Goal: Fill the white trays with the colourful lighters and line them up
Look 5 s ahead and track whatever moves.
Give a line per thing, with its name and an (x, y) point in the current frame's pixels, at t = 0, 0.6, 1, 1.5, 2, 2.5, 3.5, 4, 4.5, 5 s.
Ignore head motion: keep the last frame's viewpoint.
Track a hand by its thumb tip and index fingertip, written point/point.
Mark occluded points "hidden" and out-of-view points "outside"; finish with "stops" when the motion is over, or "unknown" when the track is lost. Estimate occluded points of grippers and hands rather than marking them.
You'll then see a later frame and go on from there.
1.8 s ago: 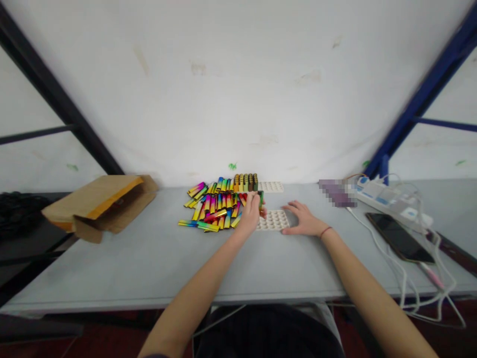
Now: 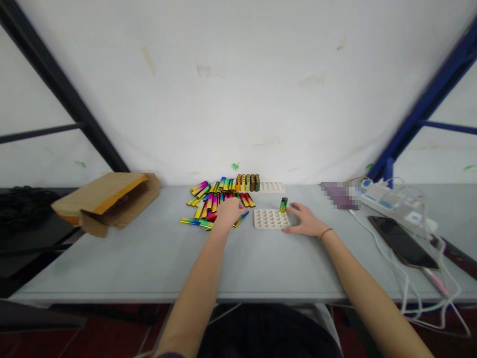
blue and gold lighter: (241, 219) (251, 196) (241, 196) (241, 198) (242, 200) (243, 199) (276, 206) (278, 208) (283, 209) (285, 209)
left hand: (245, 211)/(243, 214) (255, 189)/(250, 191) (239, 180)/(246, 191) (239, 189)/(243, 201) (238, 184)/(245, 202) (241, 190)/(245, 201) (278, 207)/(278, 203) (280, 211)/(281, 207) (283, 211)/(285, 206) (281, 213)/(285, 200)

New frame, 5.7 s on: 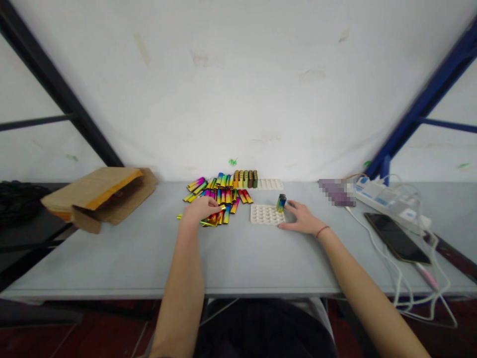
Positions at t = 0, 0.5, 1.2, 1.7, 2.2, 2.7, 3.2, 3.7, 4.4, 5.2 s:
red and gold lighter: (217, 209) (220, 208) (232, 196) (239, 191) (238, 194) (239, 197) (235, 196) (239, 198) (274, 203) (282, 210)

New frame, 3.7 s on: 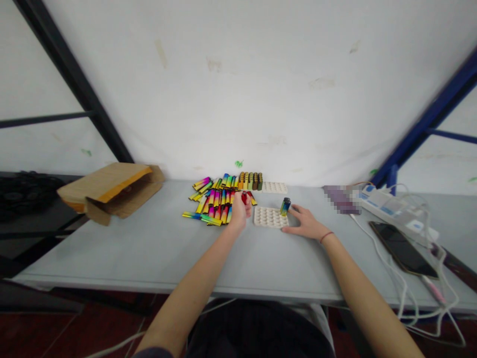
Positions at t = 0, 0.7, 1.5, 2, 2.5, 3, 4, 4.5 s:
red and gold lighter: (244, 199) (279, 205) (286, 213) stops
magenta and gold lighter: (201, 204) (201, 204) (201, 204) (202, 203) (203, 203) (203, 203) (244, 187) (246, 197)
left hand: (242, 189)/(244, 203) (279, 206)/(280, 203) (284, 213)/(288, 206) (219, 186)/(221, 184) (213, 192)/(209, 196) (213, 194)/(211, 194) (244, 176)/(246, 183) (241, 182)/(248, 199)

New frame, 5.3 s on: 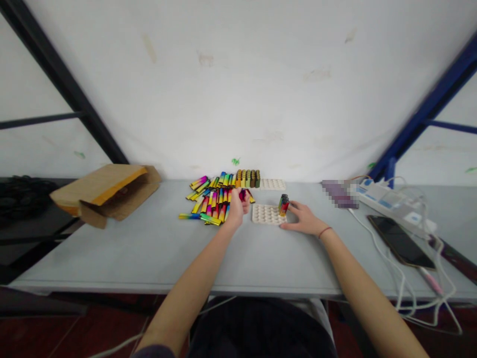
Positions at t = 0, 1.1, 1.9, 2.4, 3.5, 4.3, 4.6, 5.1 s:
magenta and gold lighter: (242, 196) (251, 198) (274, 204) (284, 212) stops
green and gold lighter: (210, 220) (210, 220) (210, 220) (210, 220) (210, 220) (211, 201) (233, 181) (237, 187)
left hand: (240, 187)/(243, 199) (250, 183)/(254, 197) (279, 207)/(275, 204) (286, 213)/(285, 212) (214, 193)/(215, 194) (214, 205)/(209, 203) (237, 185)/(231, 181) (228, 171)/(242, 186)

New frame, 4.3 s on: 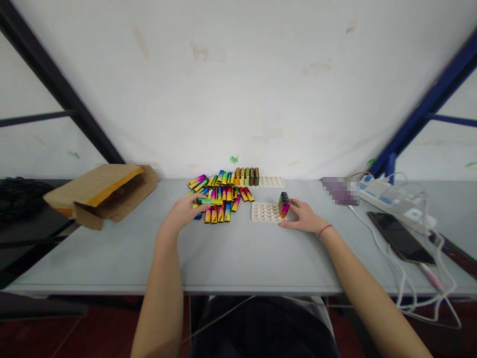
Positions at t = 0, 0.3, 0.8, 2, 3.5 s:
green and gold lighter: (209, 201) (231, 180) (237, 186) (242, 194) (284, 212)
left hand: (213, 204)/(208, 202) (235, 184)/(229, 179) (226, 169)/(241, 184) (238, 183)/(243, 198) (285, 216)/(284, 206)

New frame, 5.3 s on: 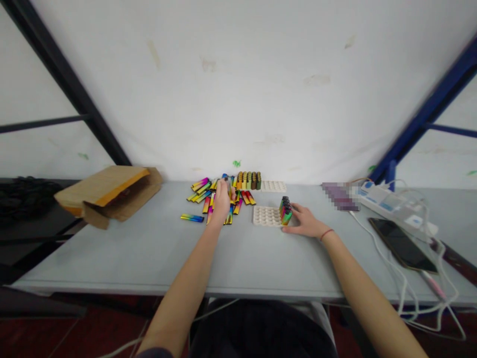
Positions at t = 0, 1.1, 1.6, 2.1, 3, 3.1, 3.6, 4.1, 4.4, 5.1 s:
orange-gold lighter: (230, 190) hidden hidden (250, 197) (277, 207) stops
blue and gold lighter: (192, 218) (192, 218) (192, 218) (192, 218) (192, 218) (192, 218) (192, 218) (193, 217) (188, 209) (244, 193)

